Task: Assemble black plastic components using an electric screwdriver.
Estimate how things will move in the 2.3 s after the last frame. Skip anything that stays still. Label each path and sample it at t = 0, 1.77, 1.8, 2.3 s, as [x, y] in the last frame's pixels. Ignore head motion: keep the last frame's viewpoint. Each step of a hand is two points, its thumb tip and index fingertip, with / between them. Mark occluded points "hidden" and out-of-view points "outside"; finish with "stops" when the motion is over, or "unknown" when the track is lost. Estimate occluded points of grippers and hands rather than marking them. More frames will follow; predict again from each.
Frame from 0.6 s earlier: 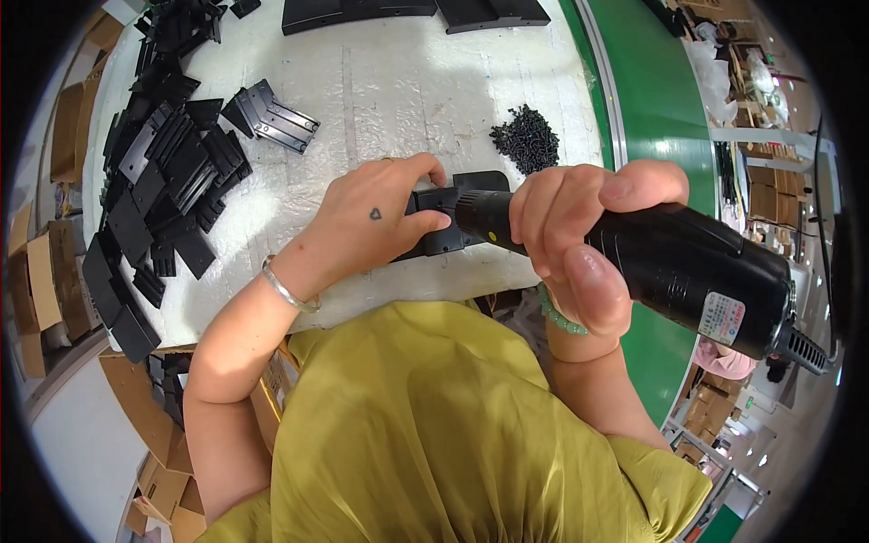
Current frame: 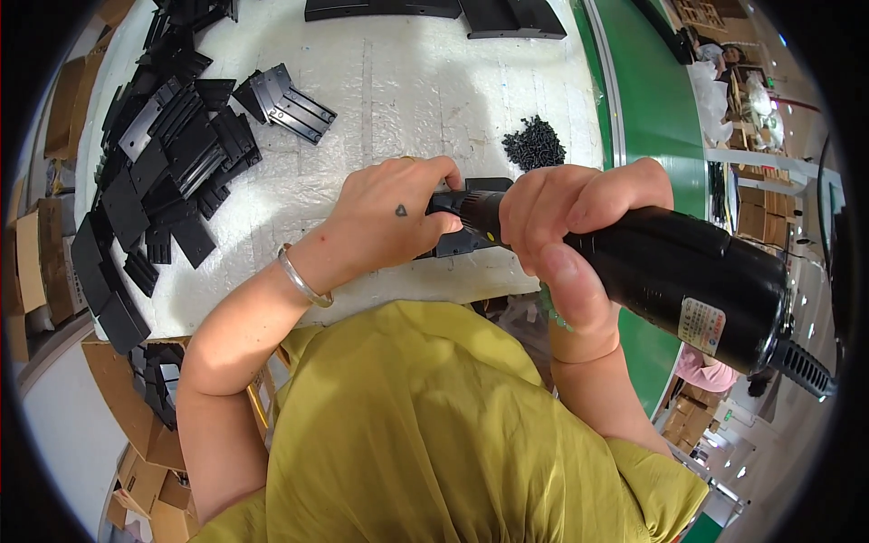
black electric screwdriver: [638, 265] [722, 292] [722, 295] [717, 323]
black plastic plate with bracket: [455, 224] [406, 207] stops
small black screw: hidden [580, 171] [583, 173] [571, 187]
left hand: [451, 219]/[446, 186] [575, 154]/[577, 166] [578, 155]/[581, 168] [565, 163]/[567, 185]
right hand: [534, 251]/[593, 210] [742, 331]/[777, 306] [740, 341]/[776, 316] [730, 381]/[775, 357]

